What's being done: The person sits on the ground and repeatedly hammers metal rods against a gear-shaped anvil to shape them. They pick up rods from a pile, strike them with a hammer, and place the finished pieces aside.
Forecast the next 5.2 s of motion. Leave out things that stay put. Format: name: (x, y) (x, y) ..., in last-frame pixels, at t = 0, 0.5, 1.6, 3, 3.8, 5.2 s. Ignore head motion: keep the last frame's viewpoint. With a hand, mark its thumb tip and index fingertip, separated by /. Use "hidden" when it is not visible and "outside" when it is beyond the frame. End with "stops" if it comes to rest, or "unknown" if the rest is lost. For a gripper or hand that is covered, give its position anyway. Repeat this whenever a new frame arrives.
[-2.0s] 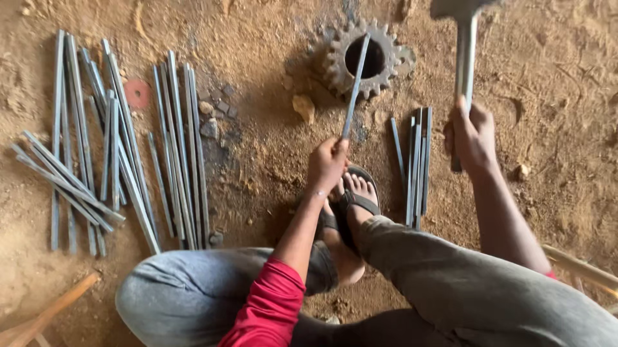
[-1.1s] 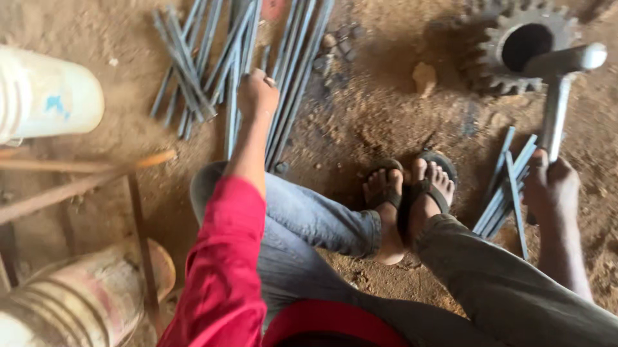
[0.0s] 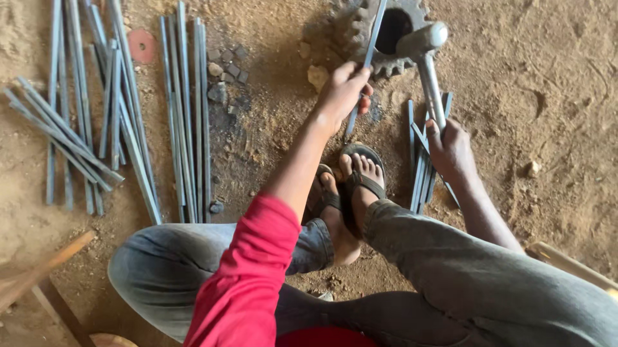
metal hammer: (430, 82) (425, 84) (419, 82) (438, 63) (422, 74) (436, 86)
short square steel rod: (367, 64) (364, 69) (342, 118) (344, 102) (338, 104) (335, 105)
left hand: (367, 72)/(372, 79) (359, 78)/(374, 82) (345, 120)/(349, 124) (340, 107)/(348, 112) (335, 104)/(338, 117) (336, 105)/(331, 114)
right hand: (429, 122)/(432, 134) (425, 123)/(429, 136) (420, 123)/(421, 132) (447, 108)/(440, 111) (435, 106)/(439, 123) (428, 124)/(430, 121)

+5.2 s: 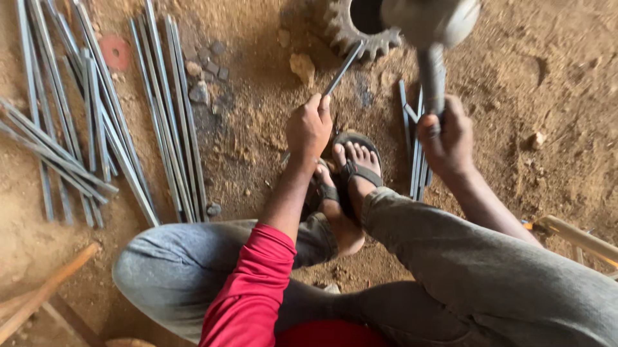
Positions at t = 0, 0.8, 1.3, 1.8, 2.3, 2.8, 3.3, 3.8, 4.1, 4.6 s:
metal hammer: (432, 69) (436, 50) (426, 64) (404, 51) (428, 52) (408, 44) (406, 53) (420, 66) (414, 69) (415, 77)
short square steel rod: (323, 98) (324, 90) (325, 87) (322, 86) (306, 69) (308, 65) (304, 71) (350, 16) (373, 11) (399, 26)
left hand: (327, 96)/(323, 105) (321, 89)/(321, 104) (322, 88)/(328, 103) (322, 85)/(325, 104) (311, 61)/(304, 81) (309, 57)/(306, 67) (303, 64)/(303, 83) (344, 27)/(337, 40) (360, 47)/(365, 52) (384, 32)/(397, 32)
right hand: (424, 111)/(426, 107) (442, 97)/(433, 105) (424, 101)/(423, 96) (425, 90)/(432, 95) (429, 94)/(421, 96) (420, 82)/(417, 91) (414, 89)/(411, 99) (424, 104)/(421, 110) (417, 112)/(422, 124) (415, 115)/(422, 127)

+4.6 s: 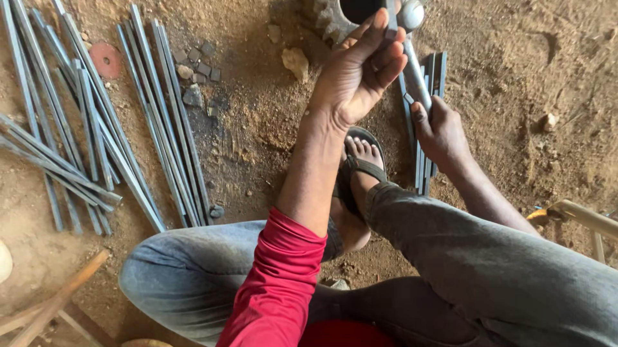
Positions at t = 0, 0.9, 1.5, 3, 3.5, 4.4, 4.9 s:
metal hammer: (413, 66) (415, 60) outside (425, 66) (418, 56) (433, 30) (409, 66)
short square steel rod: (390, 14) (353, 42) (362, 23) (389, 23) (367, 37) (356, 21) (368, 11)
left hand: (375, 22)/(389, 21) (342, 93)/(330, 117) (343, 91)/(333, 116) (376, 35)/(387, 5) (360, 71)/(368, 78) (342, 76)/(344, 94) (361, 43)/(379, 43)
right hand: (415, 105)/(423, 117) (425, 103)/(425, 110) (453, 31)/(451, 43) (420, 96)/(428, 105) (422, 97)/(426, 105) (432, 80)/(434, 88) (414, 103)/(420, 113)

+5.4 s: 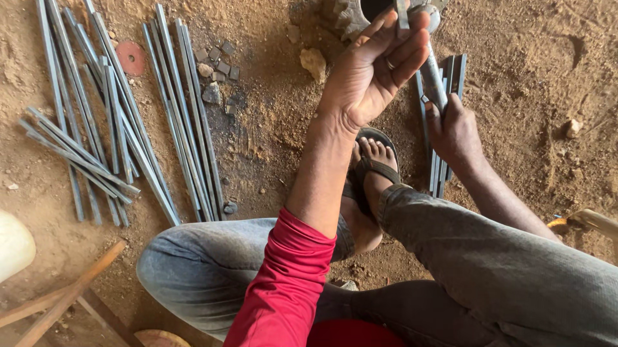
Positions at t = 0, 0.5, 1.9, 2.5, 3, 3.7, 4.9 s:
metal hammer: (432, 69) (430, 69) (426, 64) (424, 34) (425, 61) (432, 76) (484, 54)
short square steel rod: (402, 12) (402, 13) (374, 12) (378, 6) (376, 4) (407, 21) (372, 46)
left hand: (387, 24)/(402, 14) (386, 21)/(400, 24) (364, 45)/(351, 48) (376, 25)/(342, 24) (364, 43)/(356, 44) (390, 50)/(403, 25) (358, 89)/(359, 103)
right hand: (431, 104)/(438, 114) (432, 105)/(439, 115) (431, 106)/(440, 117) (439, 70)/(446, 76) (430, 106)/(436, 116) (427, 105)/(435, 115) (465, 81)/(463, 85)

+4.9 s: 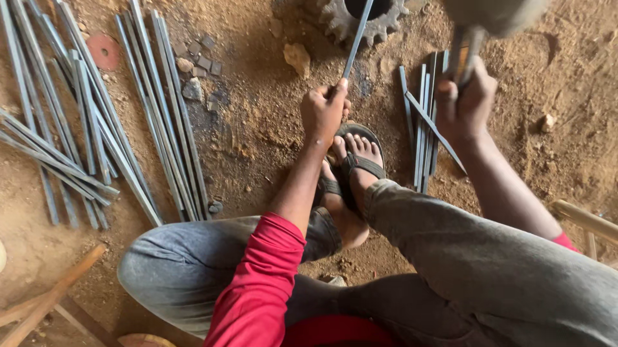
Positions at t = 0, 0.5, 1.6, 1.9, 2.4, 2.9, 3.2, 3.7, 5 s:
metal hammer: (465, 50) (485, 3) (412, 67) (410, 59) (414, 80) (415, 86) (413, 84) (410, 75) (413, 53)
short square steel rod: (356, 40) (354, 36) (357, 18) (367, 7) hidden hidden hidden (372, 39) (354, 11)
left hand: (343, 84)/(344, 99) (336, 99)/(340, 115) (338, 89)/(343, 97) (355, 70)/(364, 71) (369, 34)/(378, 26) (368, 33)/(380, 24) (364, 34)/(382, 22) (362, 50)/(378, 56) (340, 56)/(351, 60)
right hand: (447, 77)/(446, 80) (465, 42)/(464, 50) (418, 105)/(425, 115) (414, 99)/(424, 109) (412, 108)/(423, 121) (413, 109)/(423, 122) (413, 110)/(422, 122) (411, 108)/(420, 115) (419, 95)/(425, 106)

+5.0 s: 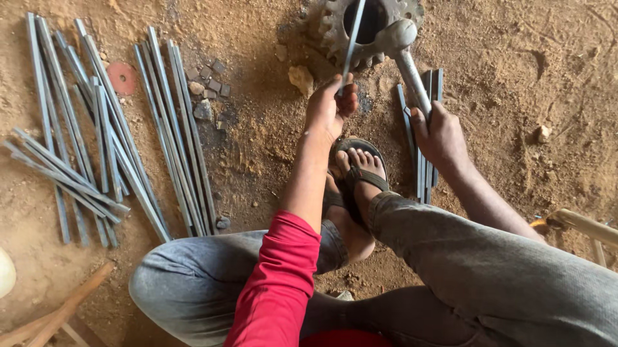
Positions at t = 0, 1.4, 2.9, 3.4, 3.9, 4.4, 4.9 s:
metal hammer: (409, 73) (411, 88) (407, 70) (406, 77) (412, 89) (413, 91) (408, 79)
short square steel rod: (353, 37) hidden (357, 36) (363, 45) (387, 52) (390, 53) (361, 60)
left hand: (341, 77)/(352, 80) (365, 55)/(373, 59) (351, 75)/(346, 93) (352, 66)/(356, 71) (371, 48)/(389, 39) (375, 53)/(387, 41) (352, 95)/(352, 108)

